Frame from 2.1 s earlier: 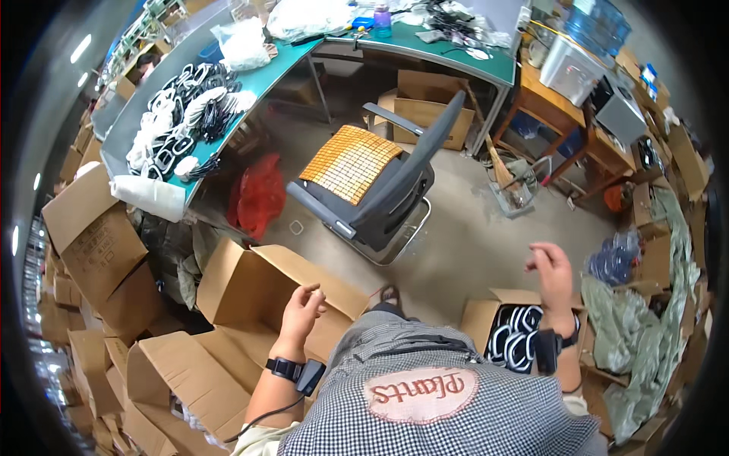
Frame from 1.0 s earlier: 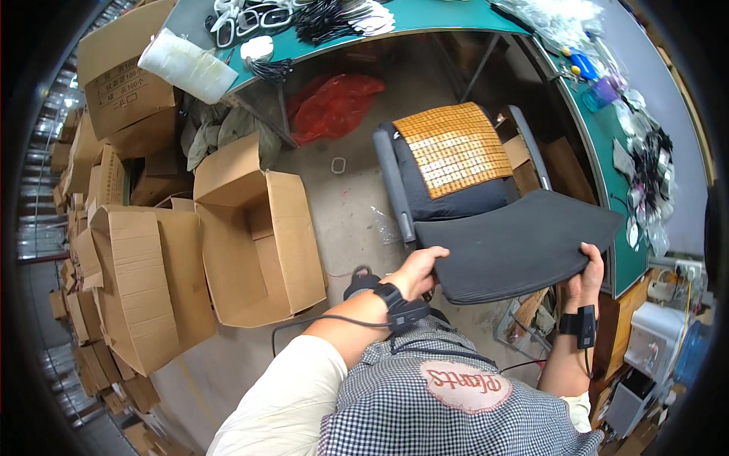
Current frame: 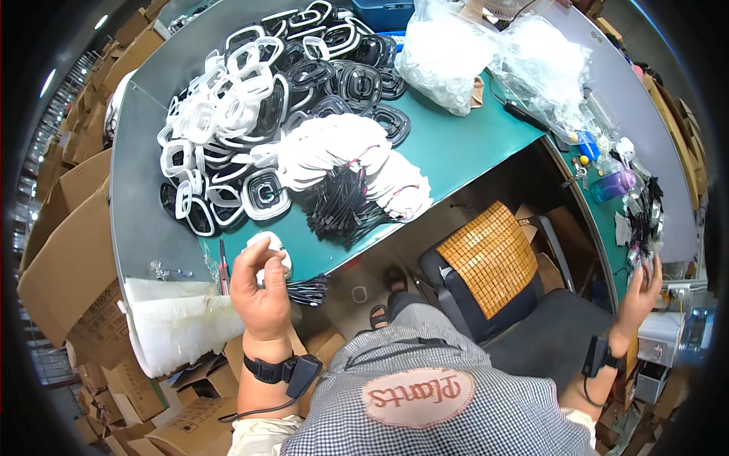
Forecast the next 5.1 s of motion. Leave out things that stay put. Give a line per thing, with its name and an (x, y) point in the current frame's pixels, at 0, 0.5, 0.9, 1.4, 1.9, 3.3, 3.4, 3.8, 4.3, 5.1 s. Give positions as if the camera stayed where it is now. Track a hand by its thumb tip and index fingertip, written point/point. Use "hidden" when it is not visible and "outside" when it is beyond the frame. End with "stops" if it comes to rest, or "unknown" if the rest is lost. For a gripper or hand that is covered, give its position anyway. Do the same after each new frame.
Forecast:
small bundle of wired white LED boards: (271, 253) (271, 253) (271, 253) (271, 253) (271, 253) (262, 246) (282, 234) (502, 163) (520, 136) (507, 141)
left hand: (275, 260)/(265, 241) (243, 262)/(232, 240) (279, 234)/(277, 219) (315, 186)/(312, 179) (383, 187)/(344, 166) (256, 283)/(238, 281) (277, 284)/(257, 275) (488, 197)/(507, 186) (510, 180)/(497, 173) (506, 175)/(492, 172)
right hand: (643, 269)/(654, 256) (504, 102)/(498, 89) (539, 128)/(534, 123) (525, 98)/(520, 101) (464, 135)/(460, 134) (541, 117)/(537, 119) (537, 118)/(534, 120) (536, 133)/(479, 119) (550, 136)/(521, 100) (523, 156)/(520, 146)

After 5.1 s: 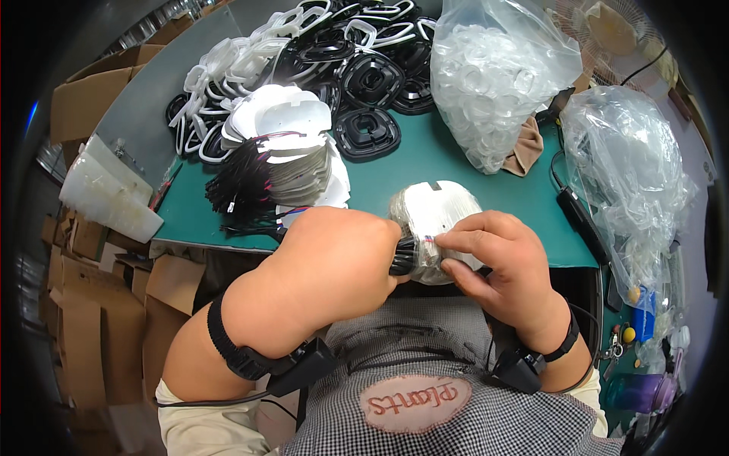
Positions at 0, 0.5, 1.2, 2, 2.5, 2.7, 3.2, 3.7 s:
small bundle of wired white LED boards: (436, 226) (434, 214) (403, 89) (423, 275) (355, 82) (381, 167) (250, 75) (271, 138)
strip of clear plastic wrap: hidden hidden (409, 248) (617, 272) (386, 294) (606, 102) (453, 178) (494, 102)
left hand: (396, 278)/(373, 257) (402, 275)/(376, 253) (360, 210)/(329, 185) (329, 255)/(336, 248) (284, 164)/(279, 146) (270, 173)/(284, 163) (218, 150)/(208, 139) (204, 188)/(198, 156)
right hand: (450, 267)/(447, 242) (437, 264)/(437, 242) (442, 287)/(417, 298) (658, 156)/(652, 129) outside/(480, 436) unknown

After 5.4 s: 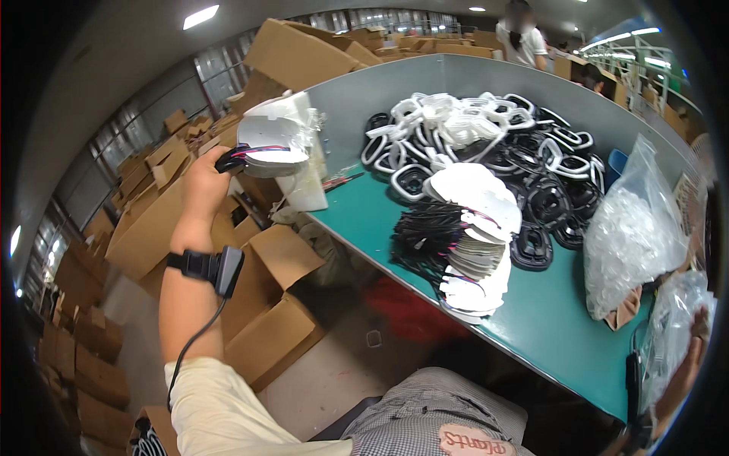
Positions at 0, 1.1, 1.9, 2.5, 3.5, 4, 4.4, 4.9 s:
small bundle of wired white LED boards: (273, 145) (454, 214) (334, 204) (498, 154) (478, 184) stops
strip of clear plastic wrap: hidden (575, 261) (640, 384) (641, 411) (548, 316) (537, 366) (542, 417) outside
left hand: (223, 174)/(228, 157) (390, 225)/(401, 203) (291, 200)/(292, 188) (462, 147)/(462, 135) (503, 265)/(516, 238) (536, 397)/(552, 353) (536, 415)/(551, 415) (548, 426)/(580, 405)

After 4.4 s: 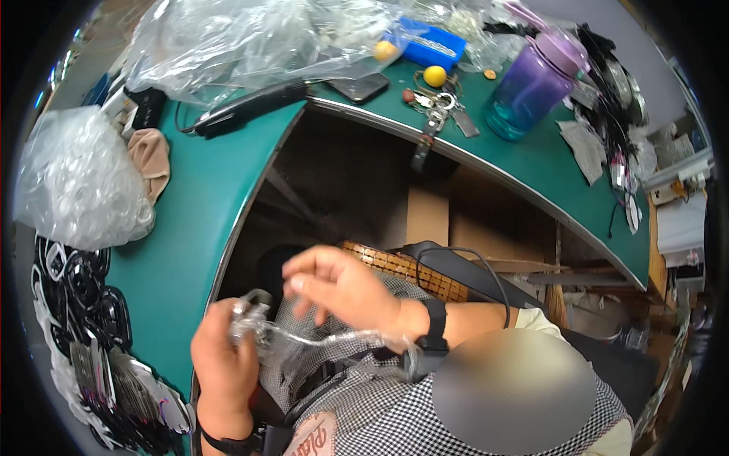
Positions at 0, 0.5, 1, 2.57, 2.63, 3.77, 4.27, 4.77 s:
small bundle of wired white LED boards: (91, 370) (91, 370) (91, 370) (82, 364) (82, 360) (80, 354) stops
strip of clear plastic wrap: (256, 325) (372, 169) hidden hidden hidden hidden hidden hidden
left hand: (255, 334)/(253, 309) (273, 306)/(238, 255) (255, 349)/(236, 327) (152, 429)/(126, 424) (150, 429)/(124, 421) unknown
right hand: (286, 306)/(278, 280) (388, 178)/(378, 161) (386, 184)/(382, 174) (203, 404)/(168, 406) (197, 401)/(165, 405) (187, 406)/(158, 400) outside outside

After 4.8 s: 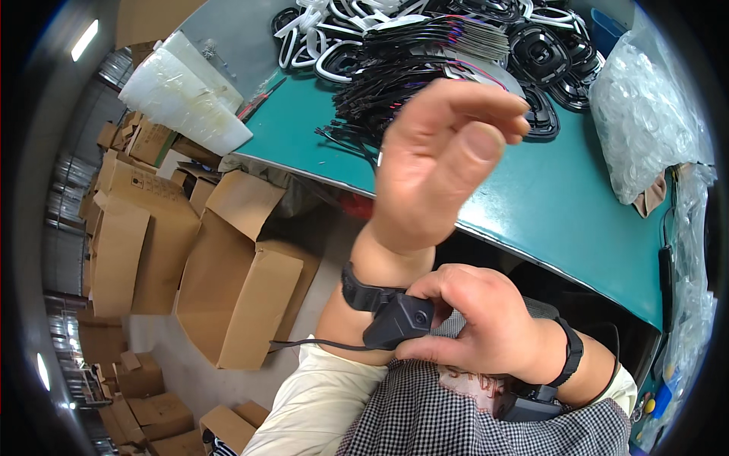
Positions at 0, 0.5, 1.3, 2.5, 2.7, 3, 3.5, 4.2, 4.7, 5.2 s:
black square plastic housing: (538, 114) (538, 114) (538, 114) (538, 114) (538, 114) (538, 114) (544, 134) (560, 184) stops
black corded electric screwdriver: (665, 285) (665, 285) (665, 285) (665, 285) (665, 285) (665, 285) (665, 285) (672, 272) (669, 264) (646, 224)
left hand: (487, 133)/(510, 95) (165, 85)/(154, 75) (139, 83)/(105, 48) (539, 127)/(539, 122) (544, 181)/(534, 158) (539, 202)/(535, 171) (560, 169)/(555, 139) (544, 208)/(568, 194) (619, 264)/(623, 211) (648, 262)/(641, 239)
right hand: (406, 353)/(417, 300) (431, 374)/(420, 313) (446, 373)/(439, 337) (580, 248)/(582, 227) (633, 233)/(634, 217) (635, 236)/(638, 220) (621, 257)/(624, 238) (665, 288)/(674, 284) (677, 262)/(674, 249) unknown

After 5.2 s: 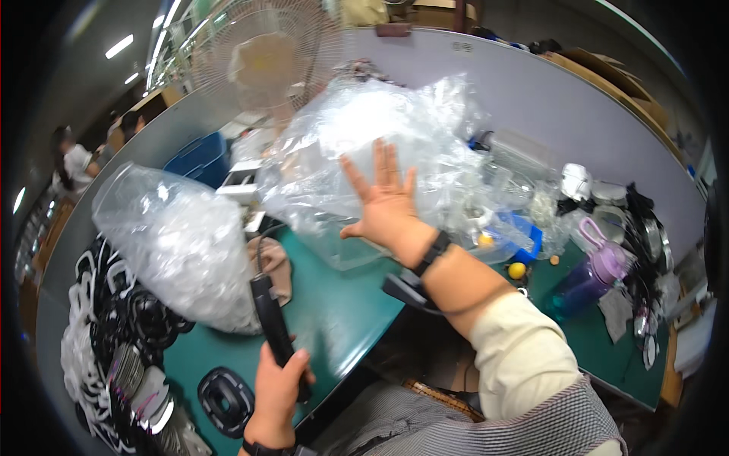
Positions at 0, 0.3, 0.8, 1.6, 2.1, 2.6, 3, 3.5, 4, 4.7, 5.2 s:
black square plastic housing: (227, 400) (227, 400) (227, 400) (227, 400) (227, 400) (227, 400) (227, 400) (227, 400) (236, 399) (242, 397) (231, 401)
black corded electric screwdriver: (277, 331) (260, 335) (264, 331) (256, 344) (258, 351) (264, 349) (259, 347) (302, 383) (295, 357) (281, 364) (306, 334)
large crumpled clear plastic bag: (364, 165) (372, 157) (510, 83) (531, 129) (519, 142) (502, 147) (486, 146) stops
left hand: (303, 352)/(291, 338) (288, 354)/(275, 341) (293, 353)/(277, 339) (282, 364)/(270, 351) (286, 376)/(275, 359) (291, 380)/(275, 363) (289, 384)/(259, 362) (278, 445)/(253, 417) (262, 425)/(235, 401) (266, 412)/(244, 400) (237, 418)/(220, 396)
right hand: (350, 234)/(342, 159) (395, 174)/(385, 149) (588, 62)/(593, 65) (530, 181)/(526, 158) (499, 135)/(500, 89) (503, 183)/(515, 162) (411, 204)/(390, 188) (292, 412)/(280, 396) (284, 377)/(280, 362) (277, 383)/(272, 372) (299, 332)/(293, 330)

